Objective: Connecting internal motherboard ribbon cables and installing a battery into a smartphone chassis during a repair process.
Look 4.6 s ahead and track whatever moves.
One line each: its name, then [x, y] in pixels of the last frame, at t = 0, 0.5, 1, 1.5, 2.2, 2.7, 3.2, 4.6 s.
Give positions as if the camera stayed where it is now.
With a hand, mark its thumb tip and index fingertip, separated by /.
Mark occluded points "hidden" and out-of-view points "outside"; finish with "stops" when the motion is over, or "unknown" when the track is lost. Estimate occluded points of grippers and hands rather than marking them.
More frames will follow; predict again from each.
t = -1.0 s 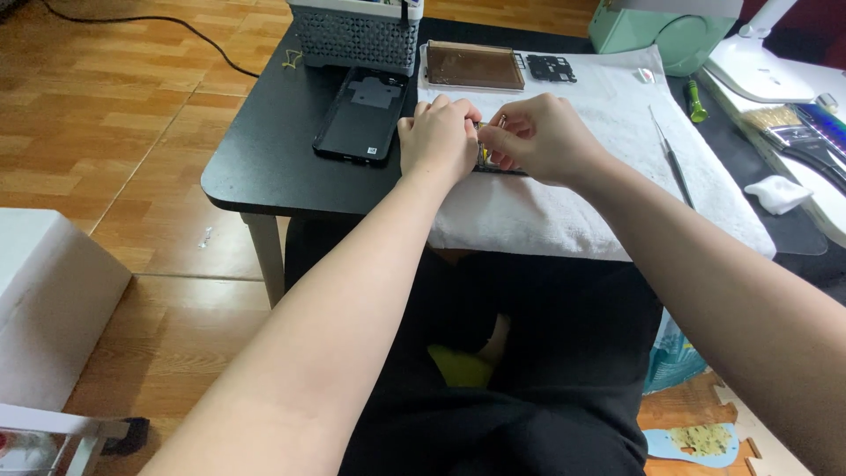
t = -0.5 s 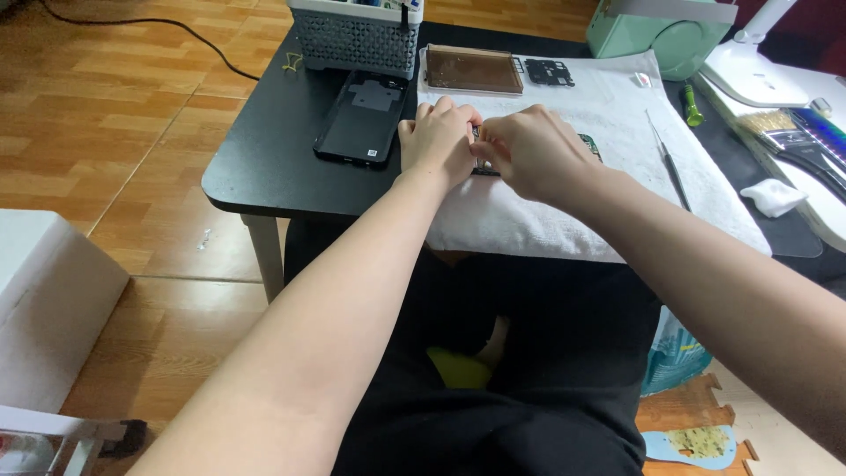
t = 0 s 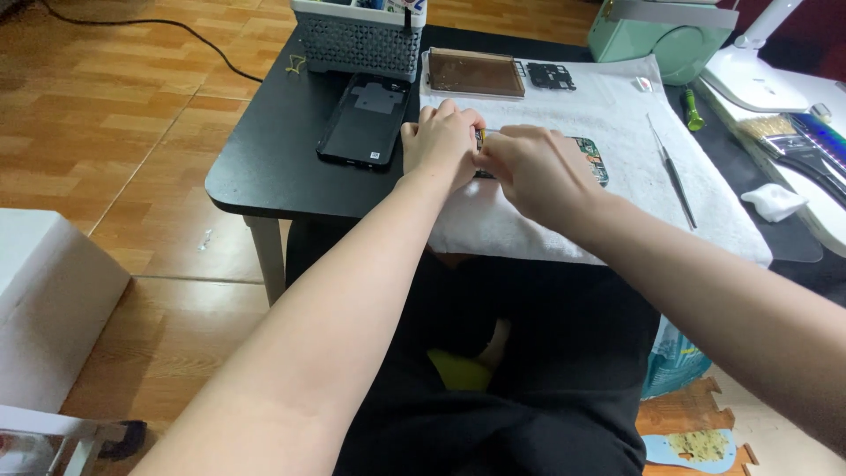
white phone battery with yellow edge: [486, 138] [519, 144] [531, 128] [540, 129] [449, 45] [366, 97] [370, 113] [362, 119]
left hand: [474, 128]/[482, 134] [476, 125]/[480, 133] [501, 144]/[508, 126] [501, 128]/[505, 134] [420, 77]/[415, 88] [349, 115]/[341, 120] [358, 132]/[328, 118] [482, 133]/[485, 127]
right hand: [489, 158]/[486, 165] [491, 169]/[489, 175] [525, 114]/[521, 117] [623, 124]/[619, 136] [617, 149]/[616, 142] [622, 146]/[617, 140] stops

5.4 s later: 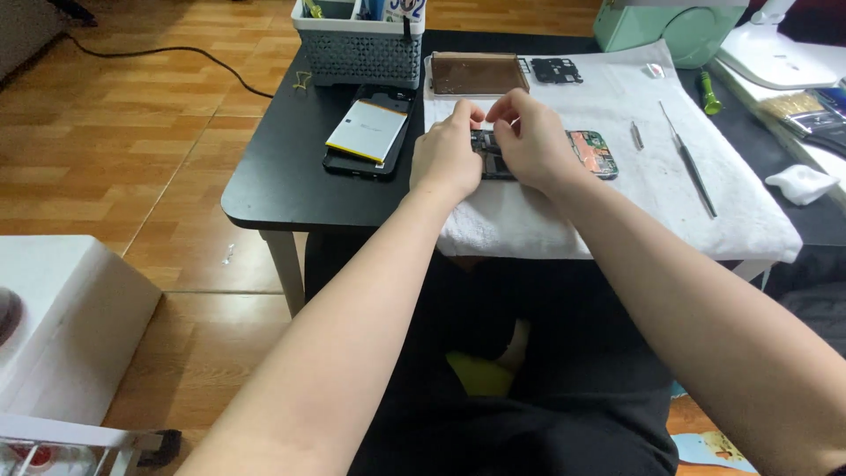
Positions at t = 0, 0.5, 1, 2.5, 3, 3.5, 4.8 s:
black ribbon cable: hidden hidden hidden hidden [513, 148] [531, 157] [530, 153]
left hand: [468, 152]/[478, 125] [469, 141]/[481, 131] [471, 135]/[484, 138] [469, 138]/[484, 141] [471, 137]/[487, 135] [511, 167]/[528, 164] [529, 181]/[536, 162]
right hand: [502, 125]/[489, 117] [506, 146]/[483, 144] [492, 137]/[478, 141] [497, 135]/[481, 137] [526, 127]/[508, 113] [556, 115]/[538, 110] [572, 164]/[572, 162]

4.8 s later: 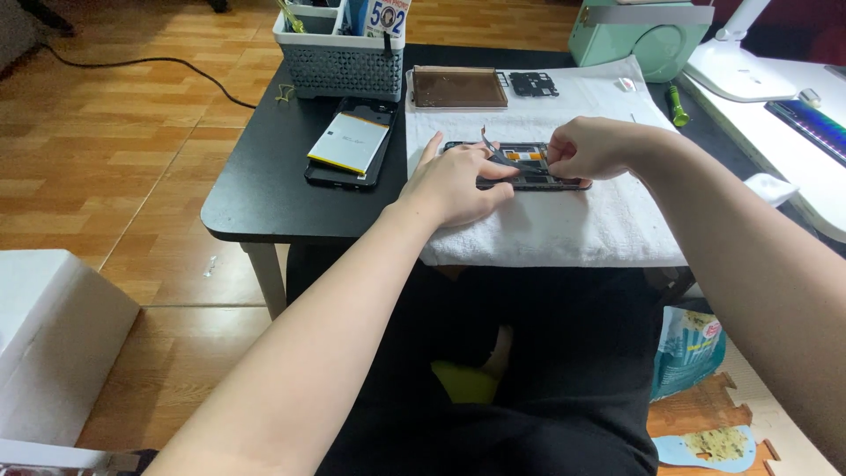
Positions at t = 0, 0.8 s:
black ribbon cable: [512, 161] [544, 133]
right hand: [552, 172]/[552, 170] [552, 155]/[553, 153]

